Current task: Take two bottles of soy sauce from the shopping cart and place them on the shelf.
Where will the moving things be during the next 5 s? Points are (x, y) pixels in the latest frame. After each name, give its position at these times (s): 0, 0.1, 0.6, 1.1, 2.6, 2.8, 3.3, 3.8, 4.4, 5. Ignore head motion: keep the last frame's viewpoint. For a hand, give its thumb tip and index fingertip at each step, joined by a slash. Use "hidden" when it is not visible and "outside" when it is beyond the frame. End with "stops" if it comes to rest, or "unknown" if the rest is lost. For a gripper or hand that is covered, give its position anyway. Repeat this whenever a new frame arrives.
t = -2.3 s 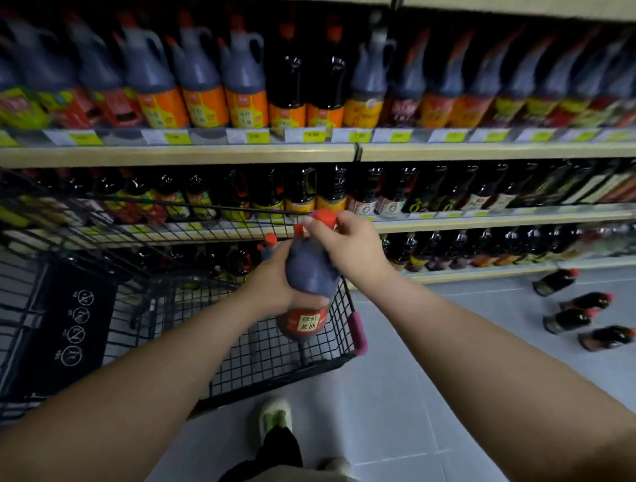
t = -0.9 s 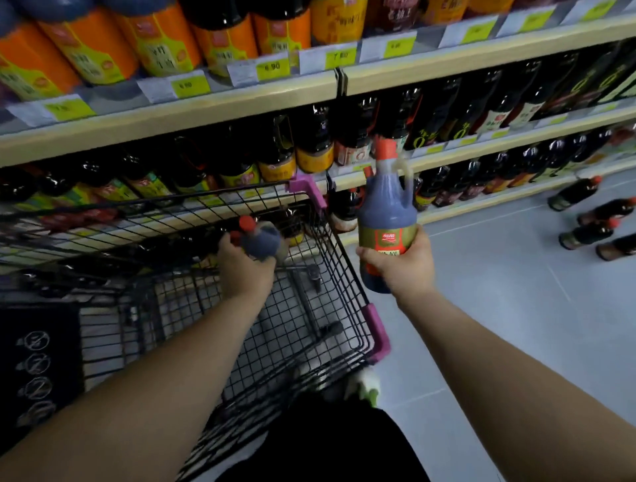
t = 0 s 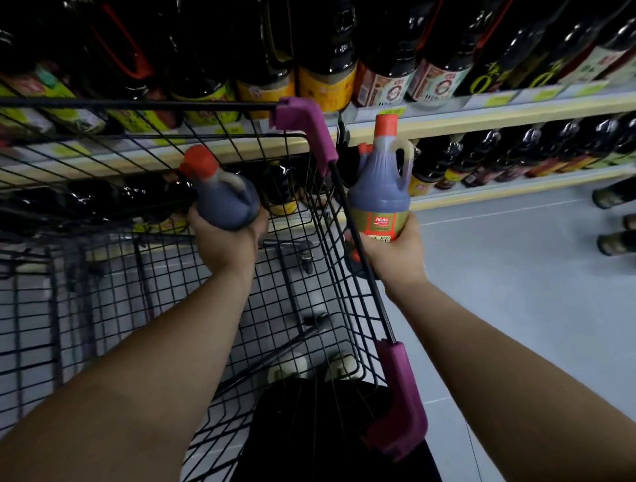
handled soy sauce jug with red cap: (379, 201) (382, 198) (538, 222) hidden outside outside outside outside outside outside
handled soy sauce jug with red cap: (225, 197) (228, 195) (282, 188) hidden hidden hidden hidden outside outside outside
left hand: (261, 211)/(210, 198) (267, 216)/(216, 197) (336, 224)/(261, 149) outside outside outside outside outside outside outside
right hand: (343, 235)/(379, 218) (346, 236)/(383, 217) (441, 268)/(507, 239) outside outside outside outside outside outside outside

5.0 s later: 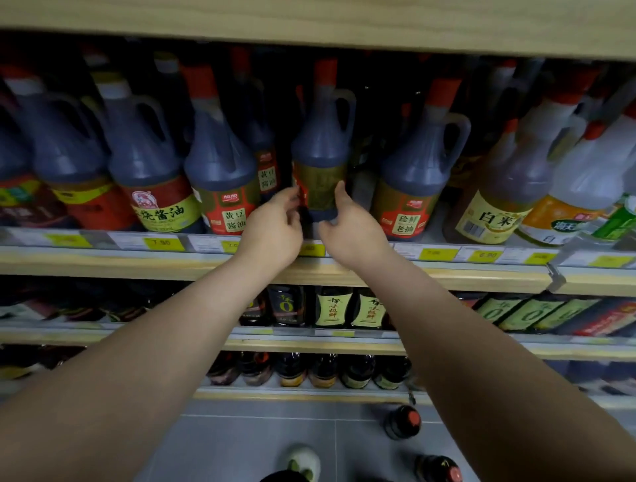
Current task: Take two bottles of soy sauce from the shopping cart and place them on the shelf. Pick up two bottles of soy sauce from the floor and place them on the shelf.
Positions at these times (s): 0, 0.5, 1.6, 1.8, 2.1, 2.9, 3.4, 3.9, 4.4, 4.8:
handled soy sauce jug with red cap: (414, 174) (414, 174) (311, 175) (293, 172) stops
handled soy sauce jug with red cap: (321, 154) (322, 123) (322, 123) (322, 123) (322, 123) hidden hidden hidden hidden hidden
left hand: (294, 212)/(297, 183) (348, 228)/(340, 198) (304, 245)/(280, 195) (289, 244)/(269, 205) (338, 284)/(345, 272) outside (496, 472)/(503, 471) outside (419, 474)/(417, 477) outside
right hand: (322, 219)/(342, 174) (413, 232)/(414, 215) (346, 193)/(342, 191) (316, 194)/(319, 190) (368, 265)/(361, 256) outside outside outside outside/(401, 479) outside

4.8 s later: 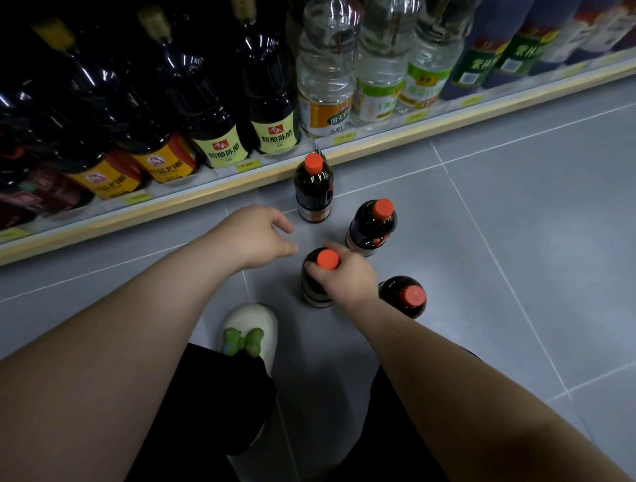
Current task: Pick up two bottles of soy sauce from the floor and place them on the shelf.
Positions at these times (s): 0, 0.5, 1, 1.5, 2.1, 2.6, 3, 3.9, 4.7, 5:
dark soy sauce bottle with red cap: (321, 277) (360, 241) (372, 233) (374, 218) (366, 195) outside hidden hidden hidden hidden
dark soy sauce bottle with red cap: (402, 297) (402, 297) (402, 297) (401, 292) (417, 271) hidden hidden hidden hidden hidden
left hand: (298, 248)/(293, 232) (373, 299)/(352, 211) (396, 283)/(371, 228) (408, 265)/(377, 223) (399, 235)/(363, 192) unknown
right hand: (307, 261)/(318, 245) (390, 181)/(392, 209) (448, 255)/(454, 232) (372, 287)/(425, 283) (409, 256)/(434, 238) unknown

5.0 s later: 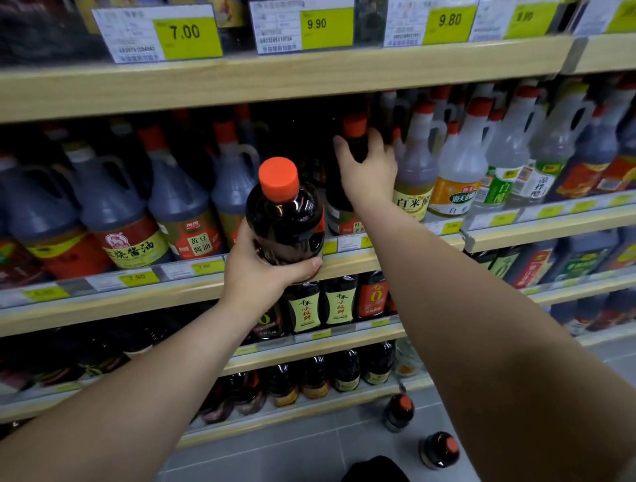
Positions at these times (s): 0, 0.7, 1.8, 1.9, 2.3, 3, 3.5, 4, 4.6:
dark soy sauce bottle with red cap: (285, 219) (297, 194) (314, 184) (313, 184) (310, 184) (304, 164) (302, 158) (299, 167) (299, 167)
dark soy sauce bottle with red cap: (350, 179) (359, 164) (360, 176) (359, 176) (349, 163) (344, 157) (341, 153) (342, 160) (342, 160)
left hand: (319, 262)/(277, 212) (332, 232)/(284, 189) (331, 251)/(311, 215) (330, 260)/(321, 228) (328, 255)/(315, 218) (332, 228)/(312, 192) (321, 211)/(309, 185) (313, 266)/(304, 234) (389, 416)/(380, 358)
right hand: (339, 136)/(369, 127) (339, 194)/(371, 180) (348, 241)/(361, 210) (347, 236)/(360, 208) (342, 223)/(349, 191) (336, 222)/(345, 186) (333, 223)/(341, 188) (340, 241)/(345, 221) (465, 406)/(458, 373)

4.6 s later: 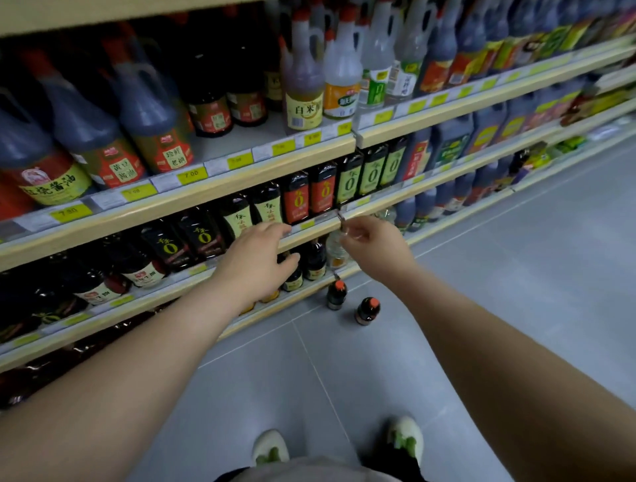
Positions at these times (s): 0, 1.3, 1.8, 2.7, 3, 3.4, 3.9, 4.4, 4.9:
dark soy sauce bottle with red cap: (336, 294) (336, 294) (338, 295) (349, 296) (350, 295) (346, 298) (347, 302) (350, 291) (367, 251)
dark soy sauce bottle with red cap: (367, 311) (367, 311) (367, 311) (367, 311) (367, 311) (369, 310) (370, 303) (373, 295) (398, 252)
left hand: (301, 249)/(293, 221) (334, 284)/(322, 274) (325, 294)/(313, 286) (357, 308)/(330, 282) (362, 305)/(342, 286) (362, 305)/(341, 291) (364, 309)/(343, 295) (365, 298)/(344, 284) (392, 259)/(362, 241)
right hand: (347, 235)/(345, 221) (351, 283)/(353, 276) (333, 294)/(338, 282) (347, 282)/(352, 284) (351, 277)/(356, 281) (366, 308)/(377, 303) (362, 299)/(376, 290) (369, 298)/(377, 283) (396, 252)/(408, 232)

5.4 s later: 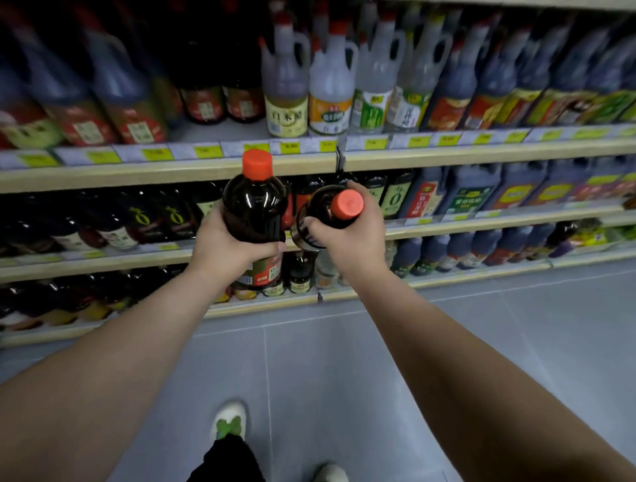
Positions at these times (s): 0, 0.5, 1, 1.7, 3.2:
dark soy sauce bottle with red cap: (255, 219) (141, 138) (133, 132) (138, 131) (186, 81)
dark soy sauce bottle with red cap: (326, 214) (236, 121) (223, 98) (233, 81) (244, 81)
left hand: (284, 245)/(245, 200) (173, 173)/(130, 118) (164, 166)/(122, 112) (171, 164)/(133, 115) (212, 121)/(159, 88)
right hand: (302, 218)/(342, 185) (198, 116)/(253, 85) (183, 86)/(236, 61) (209, 72)/(253, 58) (233, 113)/(258, 94)

